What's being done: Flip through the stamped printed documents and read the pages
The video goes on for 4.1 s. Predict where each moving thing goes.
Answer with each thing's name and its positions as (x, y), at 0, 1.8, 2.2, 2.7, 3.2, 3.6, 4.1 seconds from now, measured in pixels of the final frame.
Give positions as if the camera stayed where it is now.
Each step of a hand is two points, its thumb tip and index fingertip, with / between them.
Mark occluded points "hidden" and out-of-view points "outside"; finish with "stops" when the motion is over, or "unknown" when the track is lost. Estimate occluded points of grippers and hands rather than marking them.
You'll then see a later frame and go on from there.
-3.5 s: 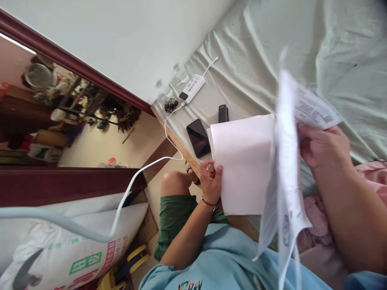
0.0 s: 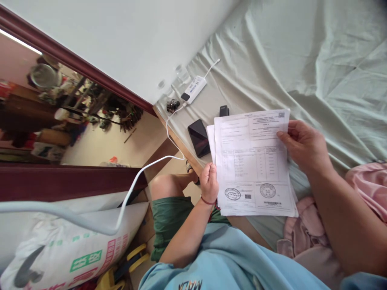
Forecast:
right hand: (276, 135)/(276, 128) (281, 131)/(280, 127) (277, 133)/(277, 131) (277, 133)/(276, 132) (274, 136)/(276, 127) (274, 138)/(267, 136) (270, 137)/(273, 123)

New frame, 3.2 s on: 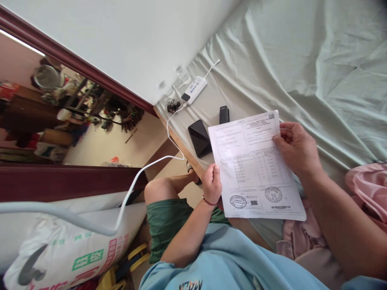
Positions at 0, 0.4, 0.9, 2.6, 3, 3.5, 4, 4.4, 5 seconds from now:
stack of stamped printed documents: (253, 167) (253, 168) (248, 166) (259, 172) (262, 173) stops
left hand: (217, 165)/(220, 171) (217, 165)/(221, 170) (214, 169)/(218, 173) (203, 133)/(212, 139) (211, 137)/(209, 139) (218, 135)/(219, 138) (219, 135)/(222, 136) (218, 136)/(221, 136) (214, 125)/(217, 126)
right hand: (274, 137)/(275, 128) (274, 139)/(266, 136) (270, 137)/(273, 123) (271, 136)/(266, 135) (272, 135)/(267, 135) (277, 131)/(271, 135) (275, 132)/(273, 137) (278, 135)/(273, 139) (284, 136)/(280, 140)

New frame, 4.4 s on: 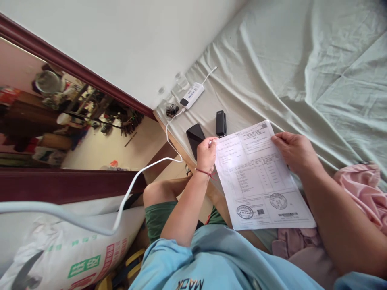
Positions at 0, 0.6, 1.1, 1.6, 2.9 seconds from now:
left hand: (214, 140)/(217, 140) (210, 129)/(214, 130) (223, 119)/(219, 131) (229, 121)/(222, 132) (214, 135)/(222, 129)
right hand: (271, 138)/(267, 142) (277, 139)/(273, 143) (275, 140)/(272, 143) (277, 142)/(273, 145) (283, 142)/(280, 147)

